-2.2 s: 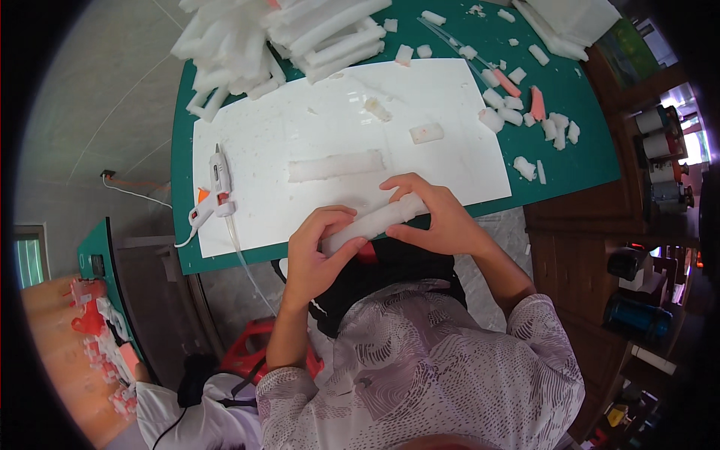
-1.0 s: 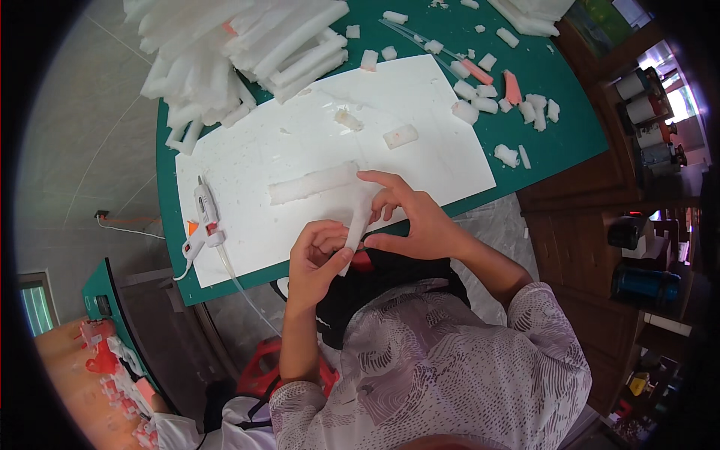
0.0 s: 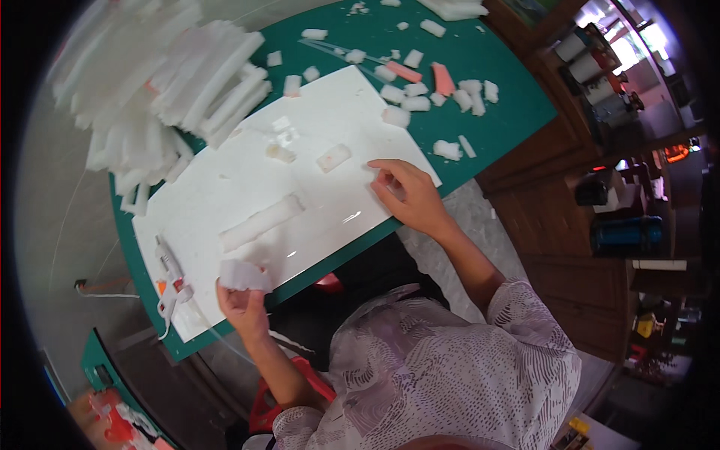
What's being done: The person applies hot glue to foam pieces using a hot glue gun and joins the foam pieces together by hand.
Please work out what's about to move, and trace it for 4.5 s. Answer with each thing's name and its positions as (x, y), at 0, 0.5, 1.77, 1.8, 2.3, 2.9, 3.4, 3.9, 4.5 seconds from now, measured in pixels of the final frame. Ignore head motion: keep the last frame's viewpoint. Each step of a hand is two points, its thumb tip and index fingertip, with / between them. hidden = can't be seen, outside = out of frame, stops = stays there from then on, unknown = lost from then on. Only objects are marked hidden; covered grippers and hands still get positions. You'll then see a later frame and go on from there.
right hand: (375, 187)/(369, 166) (379, 184)/(376, 175) (382, 182)/(378, 175) (382, 182)/(378, 176) (380, 183)/(376, 176) (382, 183)/(378, 177) (382, 183)/(378, 176) (383, 183)/(379, 176) (422, 156)/(417, 145)

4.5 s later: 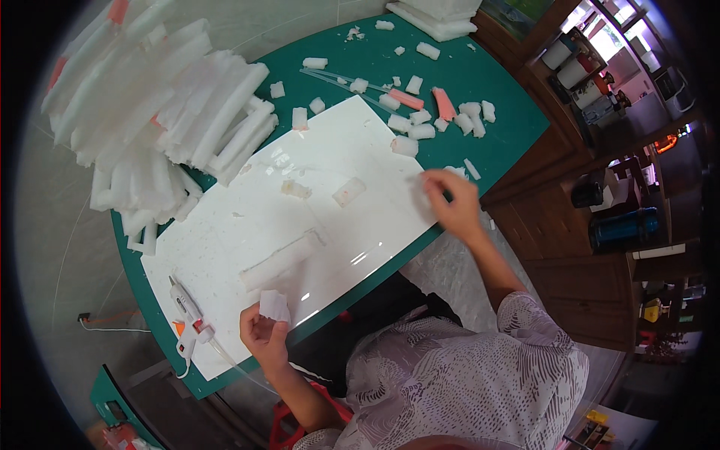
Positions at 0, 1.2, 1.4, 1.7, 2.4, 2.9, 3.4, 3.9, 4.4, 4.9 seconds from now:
small white foam piece: (464, 124) (470, 126) (478, 123) (479, 123) (468, 125) stops
small white foam block: (422, 132) (422, 132) (422, 132) (422, 132) (422, 132) (422, 132) (422, 132) (425, 131) (437, 128) (444, 136)
right hand: (430, 182)/(425, 172) (475, 130)/(476, 125) (480, 128)/(479, 119) (482, 126)/(479, 116) (472, 131)/(470, 118) (472, 138)/(471, 121) (450, 136)/(446, 118) (431, 138)/(426, 121) (441, 135)/(436, 109) (442, 136)/(436, 121)

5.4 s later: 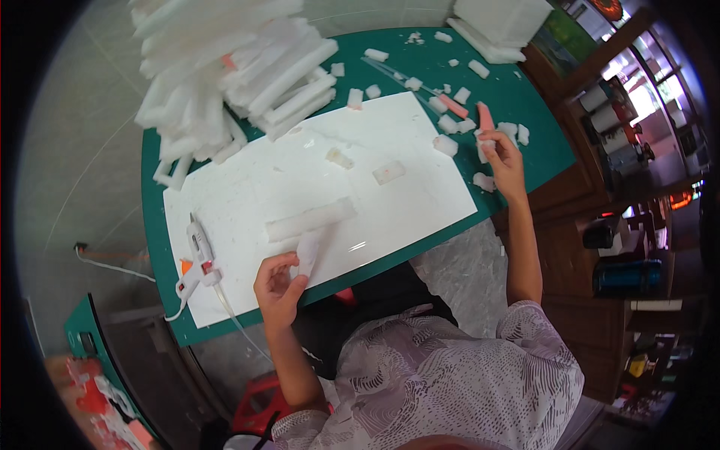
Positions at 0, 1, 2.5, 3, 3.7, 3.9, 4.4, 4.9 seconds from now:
long white foam strip: (306, 254) (298, 250) (297, 251) (289, 251) (252, 254) stops
small white foam block: (485, 146) (463, 159) (430, 174) (428, 183) stops
left hand: (303, 277)/(288, 255) (305, 268)/(287, 240) (301, 270)/(282, 242) (295, 270)/(275, 244) (256, 265)/(241, 254) (256, 261)/(242, 252) (253, 261)/(241, 251) (226, 273)/(213, 261)
right hand: (481, 145)/(479, 138) (458, 153)/(455, 139) (425, 188)/(424, 160) (421, 195)/(419, 169) stops

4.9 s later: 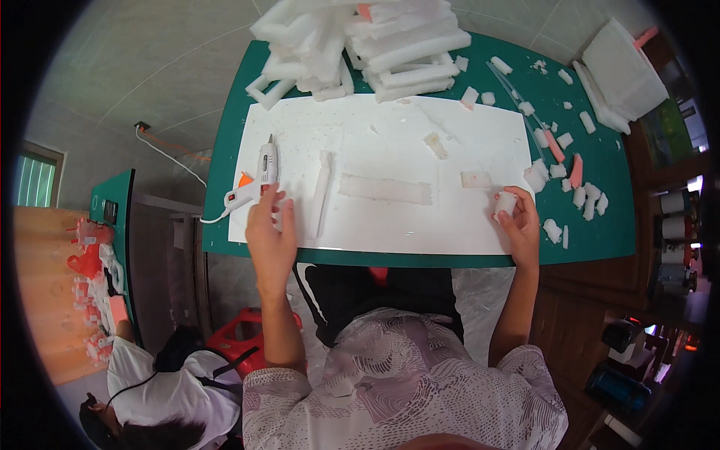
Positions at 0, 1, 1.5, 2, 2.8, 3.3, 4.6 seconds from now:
small white foam block: (505, 205) (502, 201) (504, 202) (444, 195) (388, 200) stops
white hot glue gun: (266, 177) (266, 177) (268, 176) (254, 212) (331, 243) (335, 246) (345, 250)
left hand: (283, 202)/(275, 185) (237, 206)/(243, 175) (239, 201)/(247, 172) (262, 228)/(256, 208) (327, 256)/(320, 246) (332, 258)/(326, 248) (335, 266)/(333, 234)
right hand: (495, 213)/(501, 188) (494, 209)/(503, 186) (494, 212)/(506, 189) (434, 211)/(448, 187) (373, 216)/(396, 199) (377, 214)/(396, 201) (381, 213)/(400, 204)

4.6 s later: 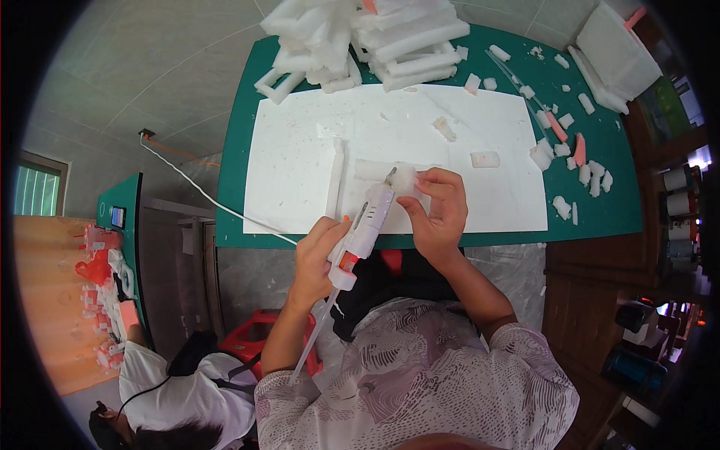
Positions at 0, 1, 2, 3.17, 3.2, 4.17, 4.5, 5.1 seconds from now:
small white foam block: (406, 180) (409, 184) (410, 190) (415, 191) (415, 191) (420, 185) (421, 187) (424, 190)
white hot glue gun: (363, 232) (368, 232) (370, 234) (368, 235) (368, 235) (362, 230) (375, 232) (378, 235)
left hand: (353, 252)/(350, 219) (323, 251)/(348, 216) (324, 252)/(350, 219) (351, 251)/(353, 220) (351, 251)/(353, 220) (348, 247)/(350, 214) (347, 247)/(361, 217) (344, 248)/(365, 218)
right hand: (396, 195)/(414, 184) (409, 197)/(415, 185) (414, 195)/(414, 184) (426, 180)/(417, 164) (425, 180)/(417, 165) (430, 177)/(432, 171) (427, 183)/(428, 176) (425, 190)/(426, 178)

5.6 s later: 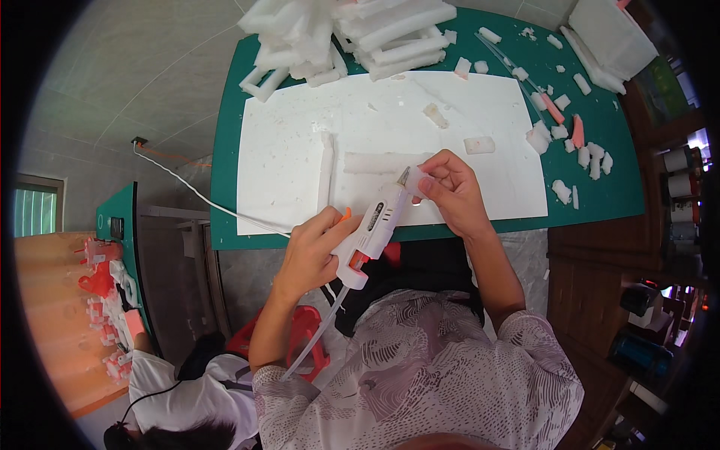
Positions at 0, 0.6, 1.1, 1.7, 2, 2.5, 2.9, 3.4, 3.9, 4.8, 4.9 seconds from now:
small white foam block: (416, 181) (416, 181) (417, 180) (416, 179) (419, 177) (417, 178) (418, 180) (408, 171) stops
left hand: (345, 246)/(359, 214) (342, 247)/(358, 214) (346, 248)/(358, 215) (338, 249)/(360, 217) (338, 248)/(359, 218) (347, 246)/(353, 213) (332, 245)/(354, 212) stops

